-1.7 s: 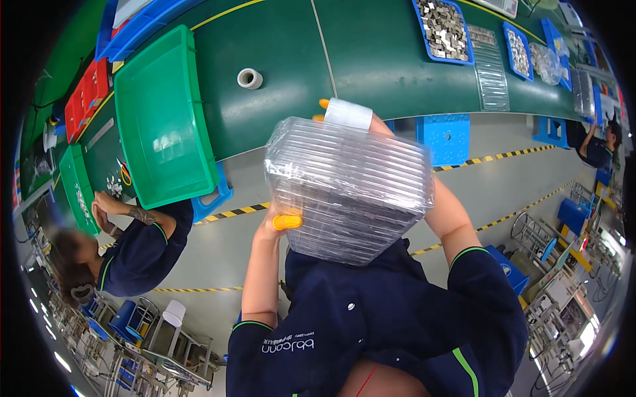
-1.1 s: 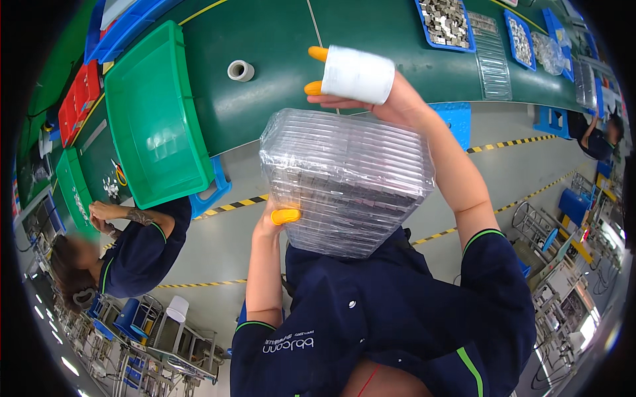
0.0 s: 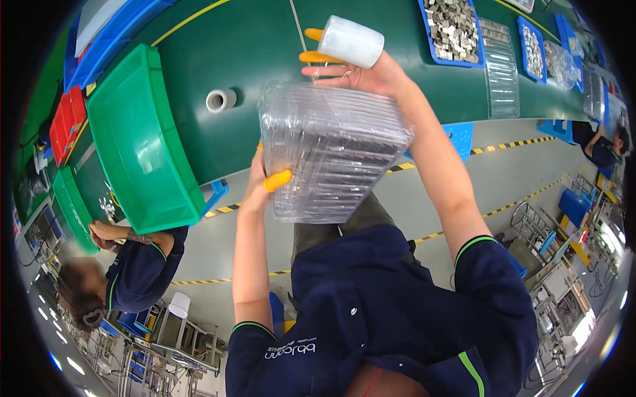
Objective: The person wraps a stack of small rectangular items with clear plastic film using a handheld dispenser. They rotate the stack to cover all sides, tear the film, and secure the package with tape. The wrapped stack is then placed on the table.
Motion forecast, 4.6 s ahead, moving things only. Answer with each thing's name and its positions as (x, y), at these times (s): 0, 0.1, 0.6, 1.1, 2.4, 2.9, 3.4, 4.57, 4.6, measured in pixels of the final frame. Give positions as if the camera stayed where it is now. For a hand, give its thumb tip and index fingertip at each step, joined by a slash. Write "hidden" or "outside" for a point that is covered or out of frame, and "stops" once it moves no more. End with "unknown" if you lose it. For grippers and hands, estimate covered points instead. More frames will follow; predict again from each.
stack of clear plastic trays of metal parts: (328, 151) (326, 131) (311, 123) (319, 106) (326, 44) stops
thick roll of clear stretch film: (351, 42) (352, 30) (321, 24) (332, 27) (325, 16) (317, 16) hidden (321, 13) (321, 13)
left hand: (288, 170)/(282, 136) (286, 144)/(279, 117) (276, 107)/(276, 111) (279, 104)/(252, 86) (300, 16)/(298, 9) (293, 15)/(289, 8) unknown
right hand: (347, 28)/(312, 36) (351, 21)/(318, 25) (325, 20)/(312, 14) (337, 14)/outside (346, 45)/(332, 42) (334, 50)/(324, 43) (326, 52)/(326, 48) (340, 46)/(340, 33) (344, 41)/(347, 28)

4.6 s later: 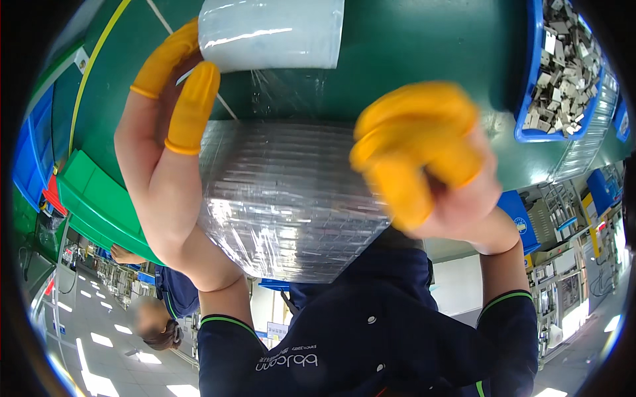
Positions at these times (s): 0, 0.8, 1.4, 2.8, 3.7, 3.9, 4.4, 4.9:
stack of clear plastic trays of metal parts: (288, 198) (320, 238) (309, 226) stops
thick roll of clear stretch film: (271, 32) (344, 18) (300, 295) (305, 228) (307, 251) (307, 228) hidden hidden
left hand: (196, 83)/(194, 40) (278, 202)/(192, 179) (258, 205)/(220, 200) (297, 254)/(264, 229) (301, 258)/(287, 249) (300, 234)/(287, 223) (295, 200)/(289, 185) (289, 253)/(292, 230)
right hand: (341, 163)/(346, 126) (354, 33)/(361, 15) (329, 306)/(333, 289) (316, 230)/(354, 194) (307, 251)/(322, 242) (306, 230)/(324, 217) (312, 205)/(324, 186) (315, 179)/(318, 163)

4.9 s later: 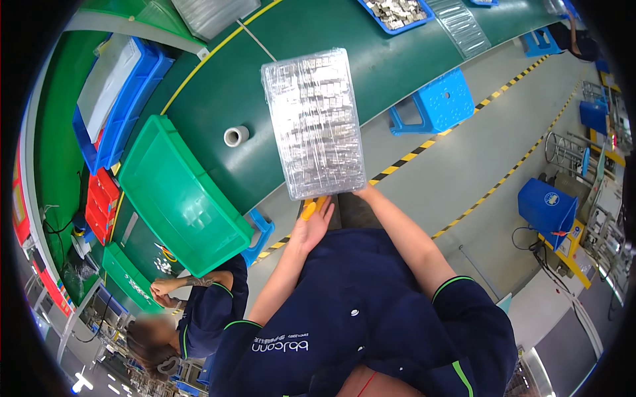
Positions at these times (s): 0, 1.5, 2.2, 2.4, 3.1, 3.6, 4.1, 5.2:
stack of clear plastic trays of metal parts: (314, 122) (321, 158) (326, 183) (330, 188) (330, 185) (340, 178) (340, 180) (300, 136)
thick roll of clear stretch film: hidden hidden hidden hidden hidden (333, 88) (335, 68) (301, 103)
left hand: (317, 204)/(318, 189) (278, 189)/(256, 175) (300, 194)/(283, 172) (298, 209)/(283, 180) (297, 203)/(284, 176) (309, 194)/(294, 165) (311, 196)/(295, 166) (265, 131)/(254, 122)
right hand: (332, 172)/(331, 163) (331, 150)/(319, 160) (350, 174)/(338, 178) (354, 174)/(345, 171) (342, 127)/(333, 129) (338, 75)/(328, 75) (343, 55)/(340, 58) (302, 91)/(302, 84)

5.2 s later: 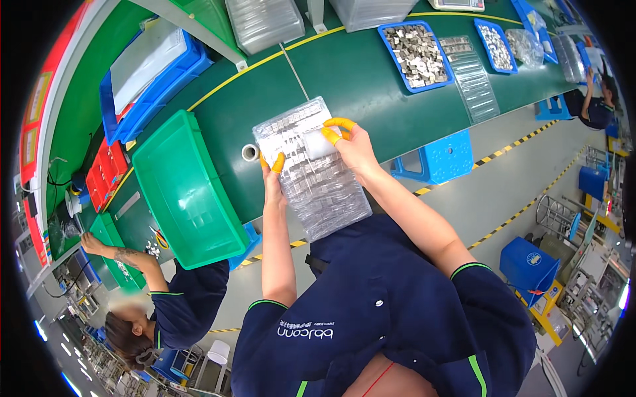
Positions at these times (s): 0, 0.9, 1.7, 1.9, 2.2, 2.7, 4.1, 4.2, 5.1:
stack of clear plastic trays of metal parts: (312, 169) (312, 153) (312, 153) (312, 153) (312, 153) (312, 153) (312, 150) (311, 151) (316, 188)
thick roll of clear stretch film: (321, 142) (335, 156) (342, 176) (346, 192) (353, 213) (351, 205) hidden hidden hidden
left hand: (282, 156)/(272, 144) (315, 103)/(315, 82) (332, 180)/(323, 174) (342, 201)/(333, 198) (348, 221)/(342, 220) (346, 213)/(343, 210) (328, 207)/(336, 193) (326, 199)/(332, 188) (311, 243)/(308, 236)
right hand: (324, 132)/(325, 125) (326, 153)/(348, 131) (342, 174)/(356, 154) (346, 191)/(362, 173) (354, 215)/(368, 203) (352, 206)/(360, 196) unknown

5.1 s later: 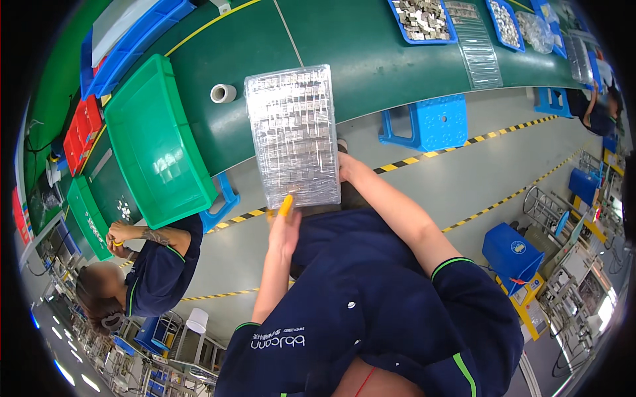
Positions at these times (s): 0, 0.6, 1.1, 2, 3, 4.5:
stack of clear plastic trays of metal parts: (294, 137) (297, 142) (294, 168) (332, 169) (325, 169) (291, 96)
thick roll of clear stretch film: hidden hidden hidden (394, 71) (392, 38) (315, 52)
left hand: (285, 199)/(283, 192) (275, 157)/(275, 154) (269, 222)/(250, 185) (289, 226)/(280, 178) (292, 226)/(284, 176) (265, 115)/(252, 112)
right hand: (310, 148)/(299, 158) (320, 148)/(308, 155) (330, 177)/(317, 179) (401, 53)/(381, 61) (418, 32)/(391, 20) (319, 34)/(321, 47)

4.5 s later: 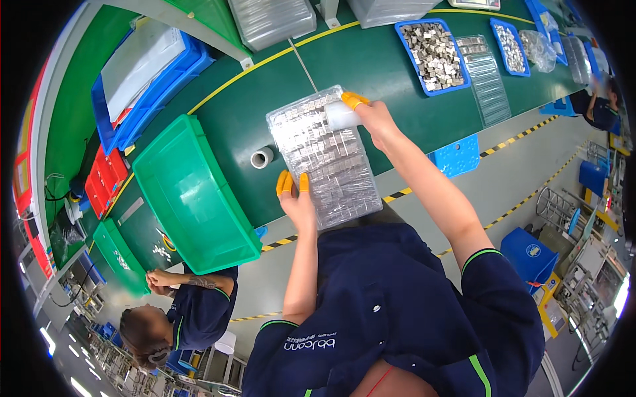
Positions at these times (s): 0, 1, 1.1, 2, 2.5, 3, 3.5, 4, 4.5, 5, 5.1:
stack of clear plastic trays of metal parts: (324, 157) (321, 157) (321, 157) (321, 157) (321, 157) (321, 157) (321, 157) (308, 167) (304, 166) (310, 163) (306, 161)
thick roll of clear stretch film: (344, 115) (362, 163) (362, 163) (374, 217) (367, 221) (357, 214) (362, 211) (352, 212) stops
left hand: (302, 177)/(288, 173) (354, 141)/(355, 118) (355, 145)/(356, 122) (371, 219)/(359, 210) (357, 222)/(354, 225) (348, 214)/(342, 219) (367, 221)/(363, 218) (352, 100)/(340, 96) (340, 88)/(332, 82) (362, 139)/(353, 132) (356, 138)/(346, 130)
right hand: (347, 100)/(347, 108) (358, 169)/(358, 164) (359, 171)/(359, 165) (376, 213)/(372, 214) (368, 221)/(365, 221) (357, 213)/(356, 215) (356, 211)/(353, 209) stops

